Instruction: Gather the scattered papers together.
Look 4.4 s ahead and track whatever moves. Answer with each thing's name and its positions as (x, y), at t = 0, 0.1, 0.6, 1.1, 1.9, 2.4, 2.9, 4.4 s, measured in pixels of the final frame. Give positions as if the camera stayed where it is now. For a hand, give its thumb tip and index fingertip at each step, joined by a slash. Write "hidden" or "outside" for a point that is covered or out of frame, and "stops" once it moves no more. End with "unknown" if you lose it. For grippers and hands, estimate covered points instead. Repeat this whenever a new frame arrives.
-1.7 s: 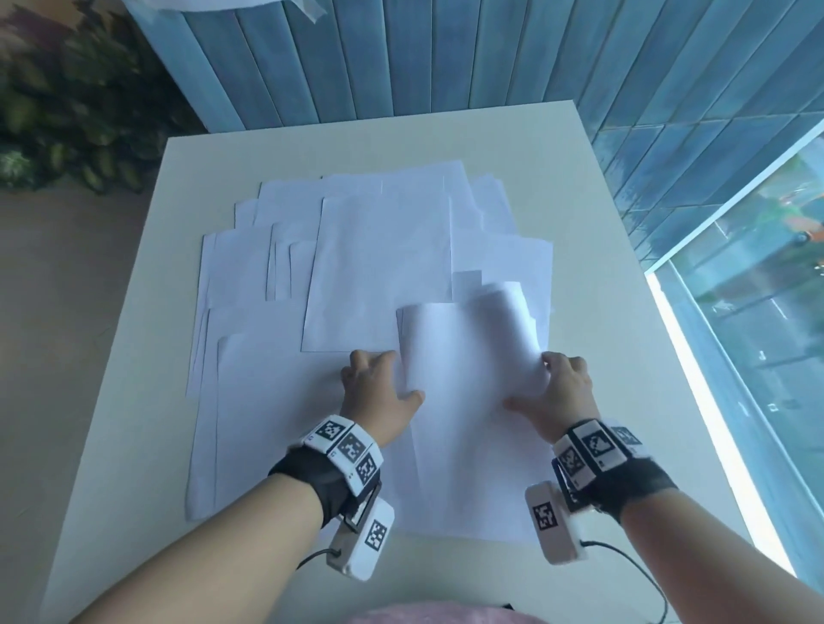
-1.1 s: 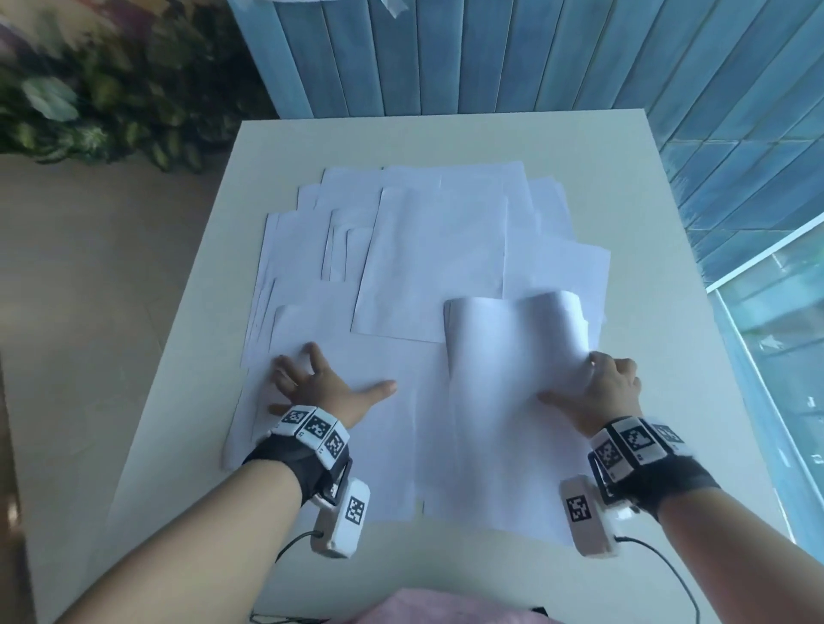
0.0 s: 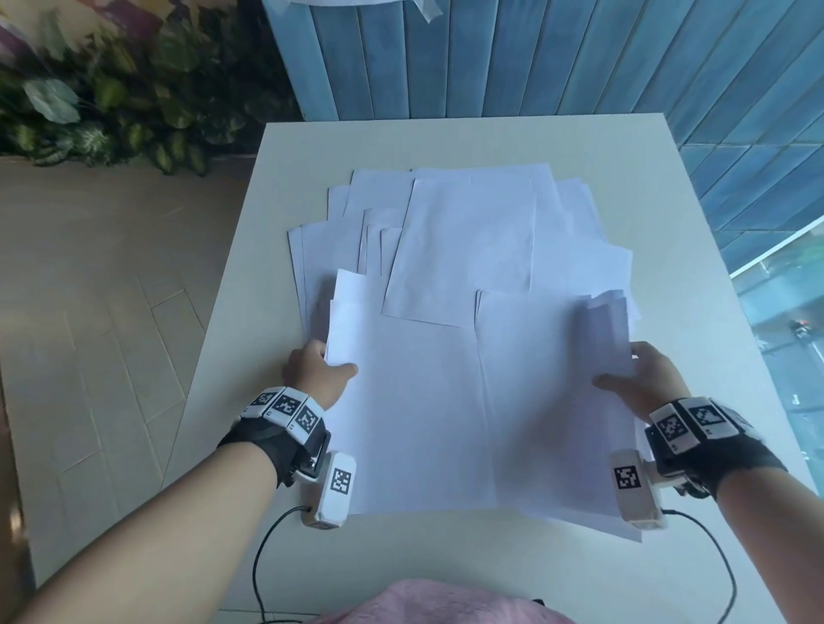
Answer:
stack of white paper sheets: (463, 367) (464, 365) (456, 353) (473, 352) (471, 345) (465, 345) (465, 343) (466, 328)
left hand: (356, 366)/(335, 362) (352, 365)/(334, 353) (319, 340)/(303, 346) (356, 348)/(339, 348) (351, 359)/(343, 345) (386, 365)/(378, 362) (391, 371)/(359, 390) (407, 353)/(370, 308)
right hand: (595, 382)/(613, 358) (590, 381)/(599, 359) (599, 343)/(608, 342) (625, 324)/(630, 315) (589, 346)/(596, 331) (554, 362)/(572, 336) (564, 352)/(592, 355) (450, 273)/(448, 240)

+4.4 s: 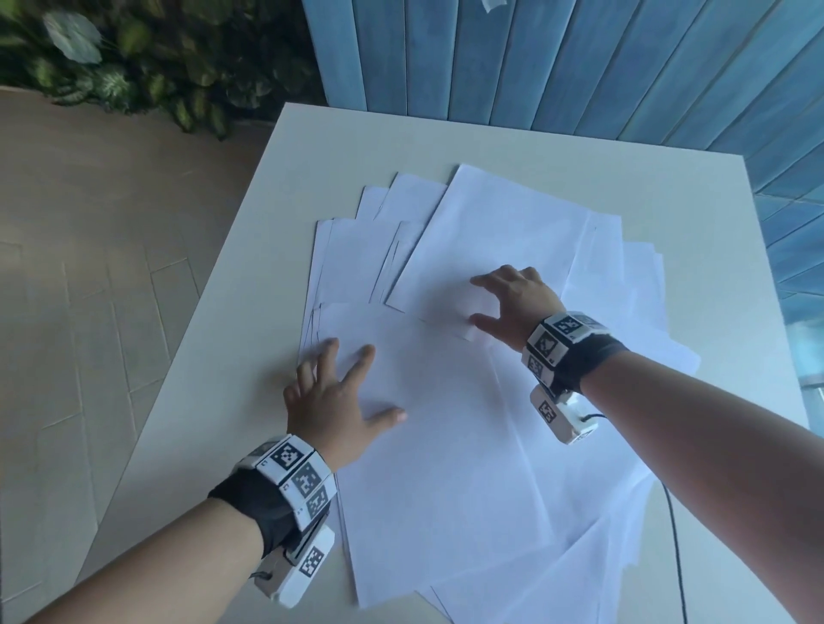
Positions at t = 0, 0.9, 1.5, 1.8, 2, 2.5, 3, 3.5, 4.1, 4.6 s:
stack of white paper sheets: (476, 386) (471, 395) (468, 403) (469, 407) (468, 414) (472, 409) (482, 411) (475, 411) stops
left hand: (403, 408)/(370, 345) (369, 411)/(338, 345) (371, 413)/(346, 354) (368, 413)/(339, 354) (370, 412)/(335, 352) (374, 379)/(297, 365) (429, 405)/(385, 344) (423, 396)/(348, 349) (430, 372)/(363, 341) (430, 385)/(375, 339)
right hand: (468, 318)/(472, 277) (453, 392)/(435, 380) (437, 420)/(419, 395) (452, 399)/(444, 407) (452, 422)/(448, 425) (543, 409)/(561, 380) (524, 387)/(563, 340) (531, 396)/(605, 367) (557, 373)/(620, 350) (527, 390)/(590, 349)

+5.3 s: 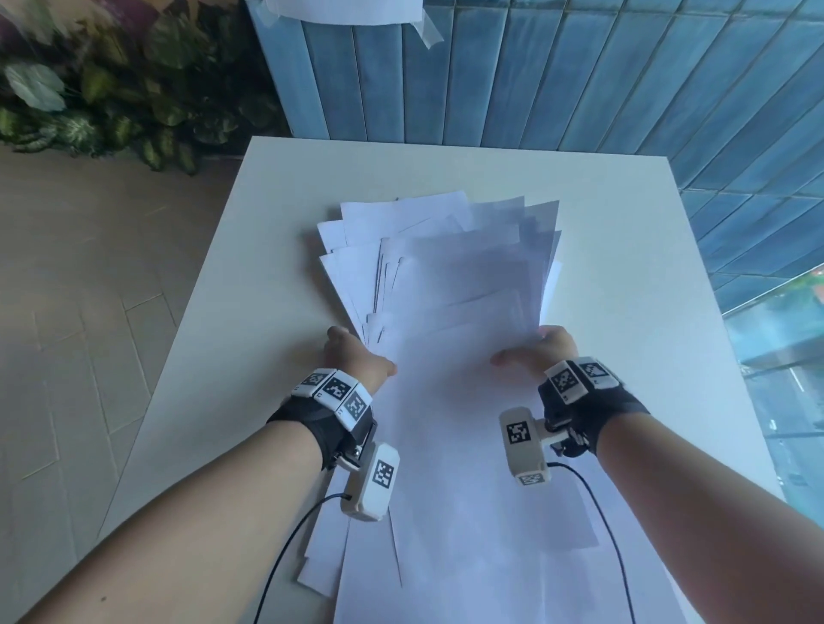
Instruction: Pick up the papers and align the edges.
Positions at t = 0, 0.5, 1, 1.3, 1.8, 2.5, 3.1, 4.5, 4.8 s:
stack of white paper sheets: (451, 405) (452, 398) (452, 403) (449, 412) (431, 428) (423, 429) (425, 428) (439, 420) (442, 396)
left hand: (394, 368)/(346, 340) (394, 369)/(359, 339) (410, 359)/(377, 341) (410, 359)/(400, 348) (381, 385)/(376, 379) (379, 396)/(368, 366) (379, 399)/(370, 365) (400, 367)/(377, 356) (391, 375)/(383, 359)
right hand: (486, 362)/(516, 346) (495, 362)/(523, 336) (491, 363)/(519, 339) (494, 357)/(519, 331) (518, 404)/(538, 374) (547, 434)/(538, 409) (478, 315)/(483, 286) (506, 365)/(538, 333) (500, 337)/(553, 305)

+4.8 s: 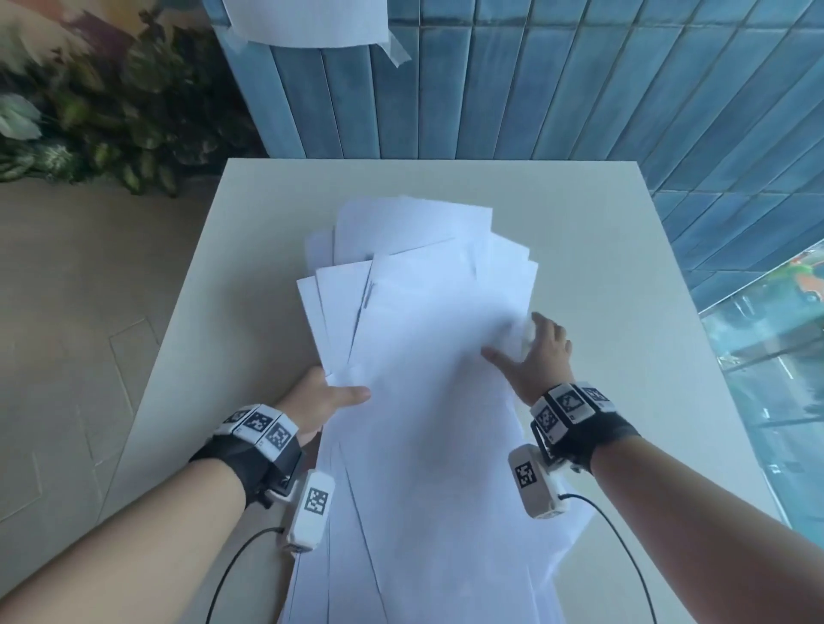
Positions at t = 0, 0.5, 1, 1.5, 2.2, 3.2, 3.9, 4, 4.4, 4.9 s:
stack of white paper sheets: (427, 412) (418, 407) (412, 389) (413, 415) (401, 425) (398, 448) (389, 398) (392, 394) (399, 304) (381, 158)
left hand: (374, 393)/(367, 377) (375, 388)/(372, 362) (371, 383)/(367, 360) (370, 385)/(368, 356) (347, 370)/(344, 362) (332, 390)/(348, 382) (338, 404)/(331, 371) (339, 393)/(330, 355) (348, 338)/(337, 317) (325, 266)/(260, 299)
right hand: (482, 349)/(533, 314) (476, 306)/(493, 298) (426, 243)/(449, 180) (425, 292)/(414, 263) (473, 423)/(505, 378) (489, 414)/(492, 402) (453, 392)/(470, 364) (451, 394)/(459, 377) (465, 339)/(481, 323) (498, 258)/(512, 254)

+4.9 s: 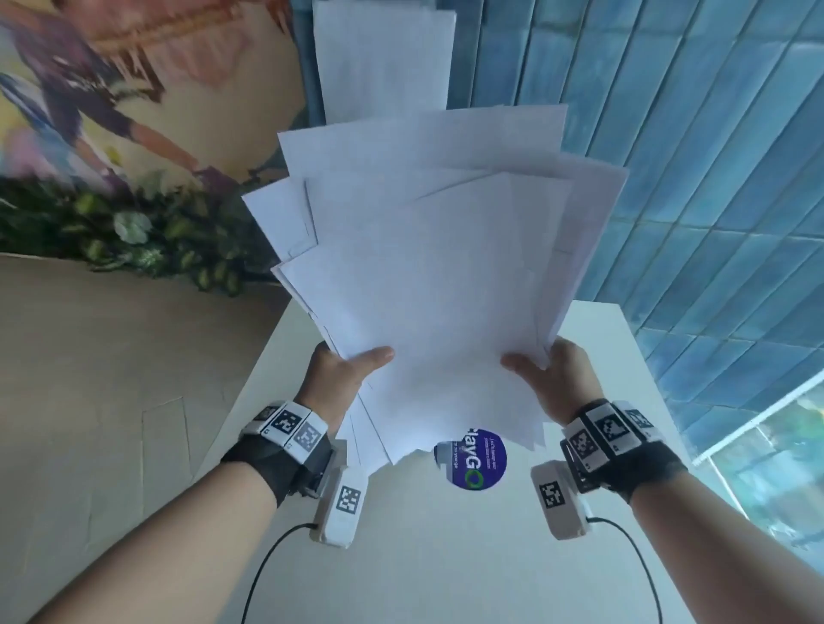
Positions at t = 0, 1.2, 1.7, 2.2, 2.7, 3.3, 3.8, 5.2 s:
stack of white paper sheets: (435, 289) (463, 370) (474, 328) (462, 365) (475, 289) (464, 319) (459, 324) (397, 346)
left hand: (392, 349)/(349, 365) (413, 380)/(395, 366) (415, 350)/(397, 362) (416, 374)/(404, 363) (416, 298)/(402, 294) (406, 338)/(403, 343) (409, 349)/(397, 336) (361, 354)/(351, 363)
right hand: (504, 355)/(513, 355) (505, 394)/(531, 358) (519, 355)/(534, 339) (510, 386)/(527, 364) (519, 319)/(534, 306) (512, 335)/(526, 326) (509, 371)/(521, 355) (505, 390)/(521, 384)

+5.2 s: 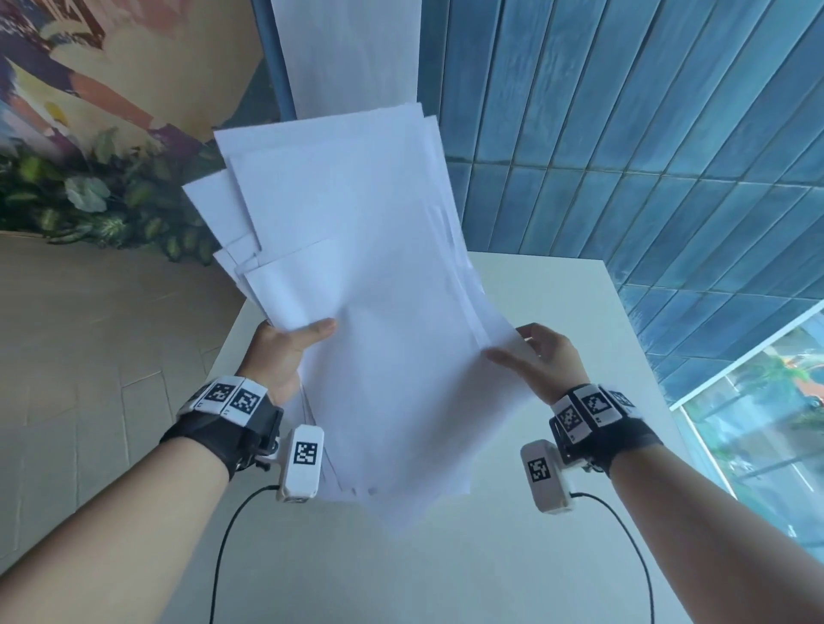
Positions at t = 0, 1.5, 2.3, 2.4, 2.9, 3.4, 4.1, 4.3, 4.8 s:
stack of white paper sheets: (373, 309) (430, 446) (436, 444) (436, 440) (444, 434) (438, 425) (432, 448) (425, 447) (401, 413)
left hand: (335, 318)/(324, 329) (372, 435)/(360, 398) (352, 427)/(360, 420) (356, 417)/(363, 410) (367, 384)/(368, 373) (385, 445)/(380, 405) (383, 423)/(372, 401) (375, 418)/(374, 398) (368, 370)/(370, 348)
right hand: (487, 350)/(505, 343) (485, 426)/(500, 416) (488, 442)/(495, 425) (492, 443)/(496, 427) (495, 440)/(499, 419) (487, 421)/(493, 402) (476, 438)/(480, 419) (469, 441)/(477, 421) (482, 407)/(519, 393)

